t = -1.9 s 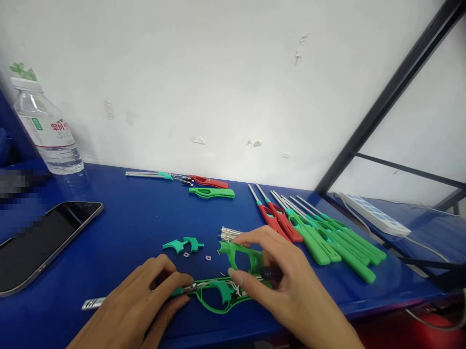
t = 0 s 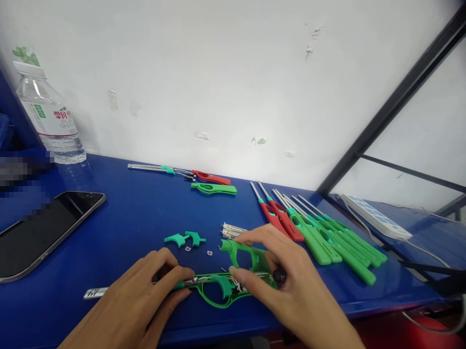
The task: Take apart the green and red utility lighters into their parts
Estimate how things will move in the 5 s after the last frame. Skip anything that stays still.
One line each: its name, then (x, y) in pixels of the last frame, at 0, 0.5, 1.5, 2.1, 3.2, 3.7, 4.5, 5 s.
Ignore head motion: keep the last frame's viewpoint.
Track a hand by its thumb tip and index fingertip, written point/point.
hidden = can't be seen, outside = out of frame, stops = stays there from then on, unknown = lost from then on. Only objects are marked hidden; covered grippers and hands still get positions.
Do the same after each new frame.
green lighter casing half: (249, 257) (258, 253) (253, 252) (254, 246) stops
small dark-handled screwdriver: (280, 275) (292, 274) (288, 272) (292, 267) (289, 269) (287, 269) (290, 267) (293, 269)
left hand: (184, 290)/(195, 266) (183, 291)/(196, 268) (185, 291)/(194, 270) (185, 289)/(196, 267) (175, 290)/(195, 277) (177, 289)/(197, 277) (177, 292)/(195, 282) (177, 294)/(195, 282)
right hand: (234, 266)/(233, 248) (240, 259)/(241, 239) (237, 260)/(237, 241) (244, 252)/(252, 202) (237, 255)/(237, 234) (238, 258)/(235, 236) (238, 256)/(238, 234) (240, 256)/(241, 234)

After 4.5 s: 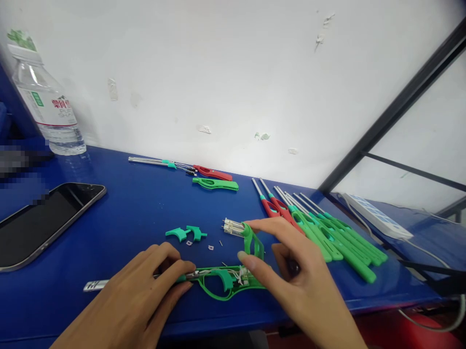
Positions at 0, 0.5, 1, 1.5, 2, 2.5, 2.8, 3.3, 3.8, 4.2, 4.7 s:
green utility lighter with long metal nozzle: (208, 279) (207, 279) (207, 278) (207, 279) (207, 277) (207, 278) (202, 276) (198, 273) (216, 273) (219, 276) (217, 277)
green lighter casing half: (253, 244) (254, 241) (262, 233) (276, 227) (262, 215) (257, 217) stops
clear lighter fuel tank: (246, 275) (247, 274) (254, 274) (255, 273) (255, 273) (252, 273) (251, 271) (247, 267) (244, 262) stops
small dark-handled screwdriver: (293, 264) (297, 266) (304, 262) (318, 253) hidden hidden hidden hidden hidden hidden hidden
left hand: (177, 285)/(195, 276) (178, 287)/(196, 276) (178, 283)/(195, 274) (183, 282)/(197, 268) (176, 283)/(194, 273) (176, 281)/(192, 267) (169, 278)/(188, 264) (175, 272)/(197, 256) (211, 261)/(228, 264) (211, 261)/(228, 264) (201, 269)/(227, 259)
right hand: (240, 251)/(240, 229) (242, 251)/(243, 230) (253, 244)/(253, 226) (272, 233)/(273, 220) (264, 219)/(268, 218) (251, 264)/(244, 258) (243, 277)/(231, 274) (240, 269)/(233, 270) (243, 261)/(235, 264) (244, 263)/(230, 254) (239, 267)/(229, 262)

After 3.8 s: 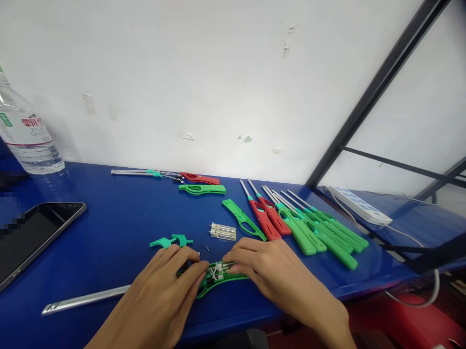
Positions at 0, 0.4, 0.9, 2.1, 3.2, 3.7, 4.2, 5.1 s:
green utility lighter with long metal nozzle: (201, 280) (202, 283) (200, 284) (201, 287) (201, 291) stops
clear lighter fuel tank: (230, 266) (229, 265) (229, 265) (227, 269) (221, 277) stops
left hand: (193, 269)/(212, 269) (193, 269)/(212, 270) (184, 278)/(212, 264) (180, 279)/(215, 263) (187, 275)/(209, 281) (199, 278)/(211, 276) (197, 281)/(211, 269) (195, 282)/(210, 269)
right hand: (228, 264)/(221, 268) (229, 266)/(216, 259) (222, 271)/(214, 267) (231, 269)/(212, 264) (221, 281)/(206, 278) (222, 278)/(205, 275) stops

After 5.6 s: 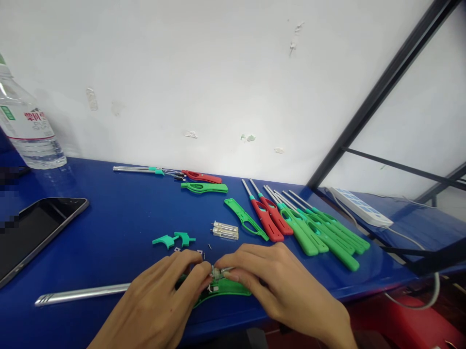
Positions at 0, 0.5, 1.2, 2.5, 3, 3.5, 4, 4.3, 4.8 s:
left hand: (197, 282)/(211, 274) (192, 288)/(211, 275) (189, 299)/(212, 288) (183, 289)/(207, 274) (181, 295)/(208, 269) (180, 296)/(210, 271) (178, 297)/(213, 272) (182, 297)/(215, 271) (181, 293)/(212, 275)
right hand: (227, 274)/(209, 273) (230, 272)/(209, 273) (222, 283)/(209, 283) (215, 290)/(212, 283) (213, 291)/(209, 284) (218, 281)/(216, 272) (220, 285)/(216, 277) (218, 285)/(213, 278) (222, 286)/(218, 284)

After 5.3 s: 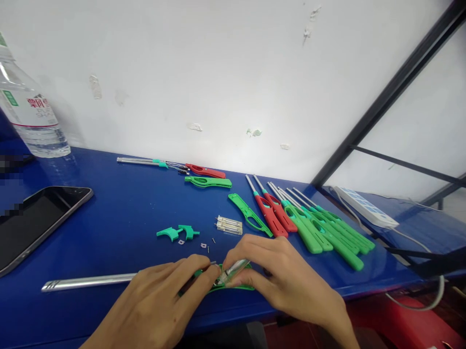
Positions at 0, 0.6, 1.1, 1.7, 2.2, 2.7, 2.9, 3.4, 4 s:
clear lighter fuel tank: (234, 269) (234, 267) (234, 267) (238, 258) (236, 263) stops
left hand: (191, 286)/(219, 273) (192, 293)/(214, 269) (186, 289)/(216, 265) (188, 289)/(214, 264) (188, 288)/(211, 264) (190, 291)/(212, 267) stops
right hand: (225, 280)/(223, 276) (223, 280)/(218, 272) (222, 283)/(219, 272) (224, 269)/(222, 261) (221, 273)/(218, 269) (219, 268)/(217, 267) (219, 268)/(217, 266) stops

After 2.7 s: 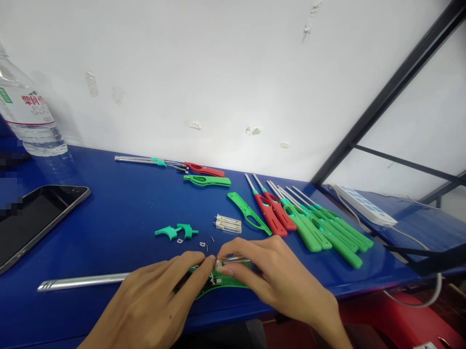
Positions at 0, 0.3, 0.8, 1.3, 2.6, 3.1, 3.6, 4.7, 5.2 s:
green utility lighter with long metal nozzle: (204, 283) (204, 283) (204, 283) (204, 283) (203, 283) (204, 283) (204, 284) (202, 281) (192, 278)
clear lighter fuel tank: (234, 261) (234, 260) (234, 259) (233, 259) (228, 259) (229, 260) (231, 258) (235, 245) (254, 236)
left hand: (188, 290)/(211, 265) (188, 290)/(211, 265) (182, 288)/(212, 264) (194, 286)/(212, 267) (188, 271)/(209, 269) unknown
right hand: (217, 267)/(216, 266) (217, 267)/(216, 265) (216, 267)/(215, 266) (216, 266)/(213, 263) (213, 265)/(210, 264) (213, 266)/(210, 263) (215, 264)/(208, 259) (225, 251)/(215, 246) (243, 239)/(239, 236)

